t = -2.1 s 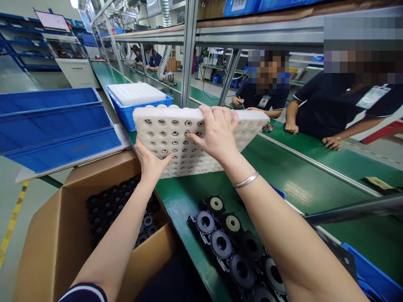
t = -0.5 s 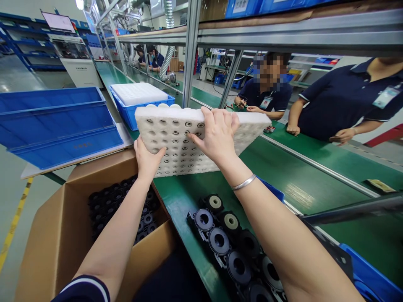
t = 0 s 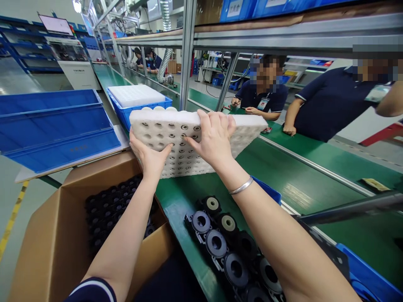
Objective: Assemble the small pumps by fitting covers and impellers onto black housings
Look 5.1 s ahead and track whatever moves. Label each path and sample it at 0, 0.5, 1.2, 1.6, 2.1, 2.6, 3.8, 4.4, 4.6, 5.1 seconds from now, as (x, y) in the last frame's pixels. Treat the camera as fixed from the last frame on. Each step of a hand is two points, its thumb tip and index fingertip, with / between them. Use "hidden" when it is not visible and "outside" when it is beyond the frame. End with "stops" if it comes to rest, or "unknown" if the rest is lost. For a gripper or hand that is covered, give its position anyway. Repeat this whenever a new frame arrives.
left hand: (170, 146)/(132, 128) (170, 147)/(133, 130) (168, 142)/(136, 124) (168, 138)/(130, 117) (167, 140)/(129, 122) (167, 140)/(129, 122) (168, 141)/(129, 123) (167, 140)/(130, 120) (168, 146)/(133, 123) (168, 145)/(133, 127)
right hand: (188, 137)/(200, 112) (188, 141)/(199, 111) (187, 138)/(198, 113) (188, 135)/(198, 114) (190, 126)/(194, 115) (203, 126)/(196, 114) (194, 137)/(196, 113) (192, 137)/(196, 112) (200, 140)/(200, 111) (196, 136)/(200, 110)

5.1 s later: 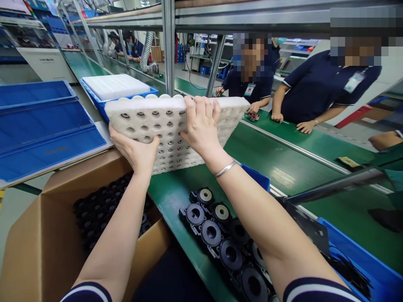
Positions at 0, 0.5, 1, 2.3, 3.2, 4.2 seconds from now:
right hand: (184, 127)/(186, 98) (201, 136)/(200, 124) (196, 135)/(194, 128) (175, 141)/(190, 122) (175, 141)/(191, 122) (175, 142)/(190, 129)

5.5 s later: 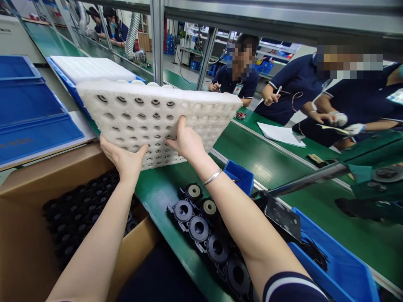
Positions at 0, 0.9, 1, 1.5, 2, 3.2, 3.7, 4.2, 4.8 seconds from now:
white foam tray with holes: (161, 124) (165, 124) (166, 124) (167, 125) (168, 126) (165, 124) (165, 120) (165, 115) (164, 123)
left hand: (147, 147)/(102, 132) (145, 156)/(103, 135) (139, 157)/(105, 136) (134, 157)/(115, 137) (136, 158)/(111, 138) unknown
right hand: (169, 139)/(177, 123) (169, 140)/(177, 123) (169, 139)/(177, 123) (169, 141)/(178, 124) (169, 141)/(179, 123) (170, 139)/(180, 110) unknown

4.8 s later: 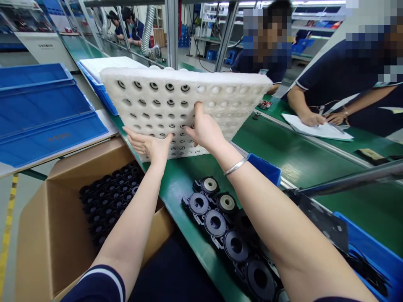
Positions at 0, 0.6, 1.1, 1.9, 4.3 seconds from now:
white foam tray with holes: (179, 113) (182, 113) (182, 113) (182, 111) (189, 114)
left hand: (170, 135)/(124, 130) (167, 132)/(120, 116) (173, 133)/(125, 122) (181, 133)/(137, 123) unknown
right hand: (188, 128)/(193, 108) (187, 127)/(193, 108) (189, 132)/(193, 111) (200, 132)/(193, 120) (198, 126)/(205, 121)

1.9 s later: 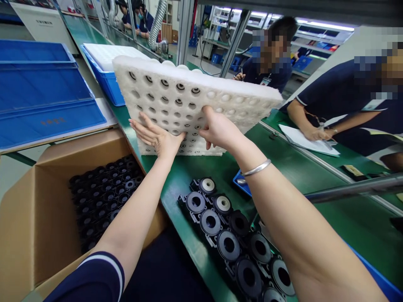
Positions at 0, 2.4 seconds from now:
right hand: (205, 132)/(199, 119) (203, 126)/(209, 121)

